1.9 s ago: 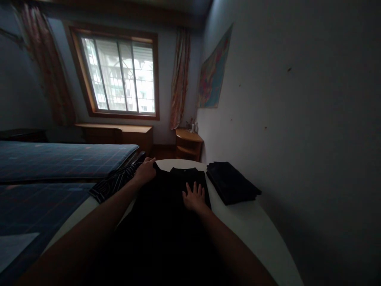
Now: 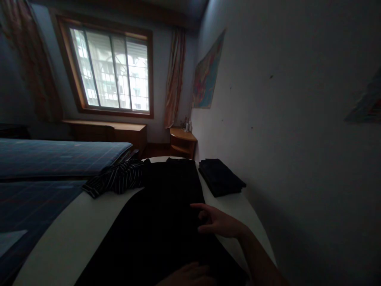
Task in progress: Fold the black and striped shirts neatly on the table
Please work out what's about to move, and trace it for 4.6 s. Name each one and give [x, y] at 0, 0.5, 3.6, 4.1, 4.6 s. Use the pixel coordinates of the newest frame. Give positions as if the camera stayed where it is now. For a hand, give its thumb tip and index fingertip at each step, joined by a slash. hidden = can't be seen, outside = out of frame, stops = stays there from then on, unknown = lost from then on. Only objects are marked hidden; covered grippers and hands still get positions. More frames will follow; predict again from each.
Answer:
black shirt: [166, 210] [165, 210] [167, 212] [168, 216] [172, 216]
right hand: [199, 233]/[191, 206] [196, 226]/[190, 219] [179, 216]/[184, 200] [184, 232]/[186, 208] [190, 225]/[190, 210]

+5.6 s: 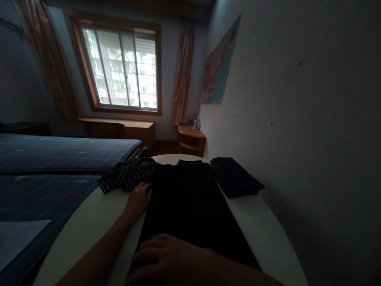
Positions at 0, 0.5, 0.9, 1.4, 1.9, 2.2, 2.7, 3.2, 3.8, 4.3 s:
black shirt: [185, 210] [184, 211] [183, 210] [178, 209] [179, 207] [179, 206] [179, 206] [179, 205] stops
left hand: [150, 189]/[151, 184] [150, 185]/[149, 180] [154, 187]/[152, 179] [154, 189]/[160, 189] [155, 196]/[166, 186] [153, 198]/[165, 189] [151, 196]/[161, 190] [157, 194]/[163, 194] [154, 193]/[159, 190] [157, 193]/[160, 192]

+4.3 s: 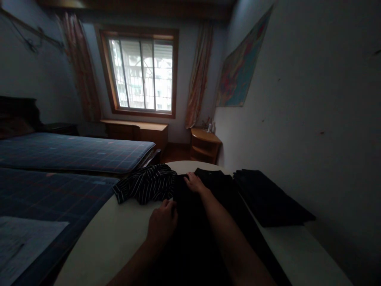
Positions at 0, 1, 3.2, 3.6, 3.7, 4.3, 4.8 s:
black shirt: [198, 222] [200, 232] [216, 229] [217, 229] [218, 230] [219, 234] [216, 232]
left hand: [173, 210]/[176, 207] [173, 212]/[176, 204] [204, 258]/[214, 250] [215, 279]/[228, 266] outside/[233, 276] outside/[221, 263] [201, 271]/[204, 236]
right hand: [184, 178]/[187, 174] [181, 192]/[181, 191] [202, 193]/[201, 178] [208, 190]/[206, 176] [209, 192]/[207, 178] [213, 216]/[209, 201] [202, 209]/[201, 195]

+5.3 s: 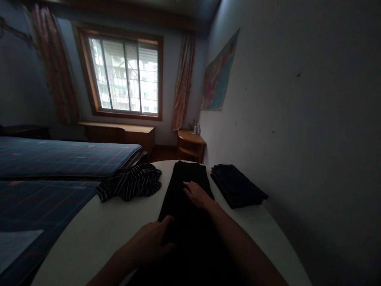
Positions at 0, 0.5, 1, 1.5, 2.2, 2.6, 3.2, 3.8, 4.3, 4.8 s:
left hand: [170, 247]/[174, 222] [170, 274]/[182, 255] outside outside [182, 241]/[184, 243] [166, 213]/[171, 208] [196, 274]/[207, 273] outside outside outside
right hand: [185, 191]/[184, 183] [190, 196]/[182, 191] [194, 191]/[186, 187] [193, 189]/[188, 186] [184, 202]/[180, 195] outside/[166, 261] [203, 209]/[192, 204] [184, 187]/[180, 184] [179, 181]/[177, 177] [182, 179]/[180, 176]

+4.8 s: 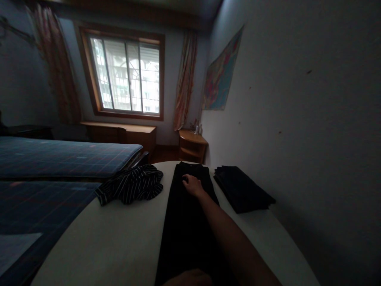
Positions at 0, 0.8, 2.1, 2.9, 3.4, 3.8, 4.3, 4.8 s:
black shirt: [192, 214] [193, 219] [190, 219] [195, 224] [195, 229] [195, 239] [192, 230] [191, 222]
left hand: outside outside outside [171, 222]/[176, 217] [174, 228]/[169, 235] [186, 241]/[195, 231] [193, 268]/[206, 245] [193, 271]/[206, 244]
right hand: [184, 182]/[182, 178] [201, 194]/[197, 192] [209, 190]/[204, 189] [208, 277]/[198, 282] outside outside [208, 182]/[204, 178] [203, 176]/[200, 176]

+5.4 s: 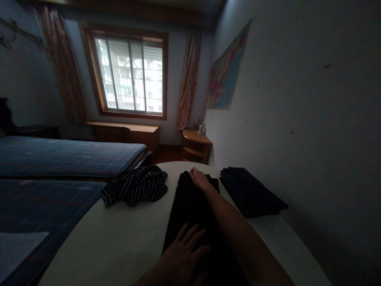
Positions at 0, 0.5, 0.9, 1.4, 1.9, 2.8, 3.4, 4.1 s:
black shirt: [196, 224] [196, 224] [196, 223] [197, 223] [197, 224] [199, 230] [199, 236] [197, 218]
left hand: [204, 283]/[214, 250] [207, 281]/[213, 249] [210, 281]/[215, 247] [210, 280]/[215, 248] [201, 278]/[214, 251] [200, 272]/[213, 247] [196, 247]/[202, 236] [189, 255]/[195, 227]
right hand: [190, 174]/[190, 174] [188, 176]/[183, 171] [180, 177]/[176, 174] [178, 178]/[174, 178] [176, 196]/[174, 186] [203, 186]/[209, 179] [194, 209]/[194, 197] [193, 186]/[193, 179]

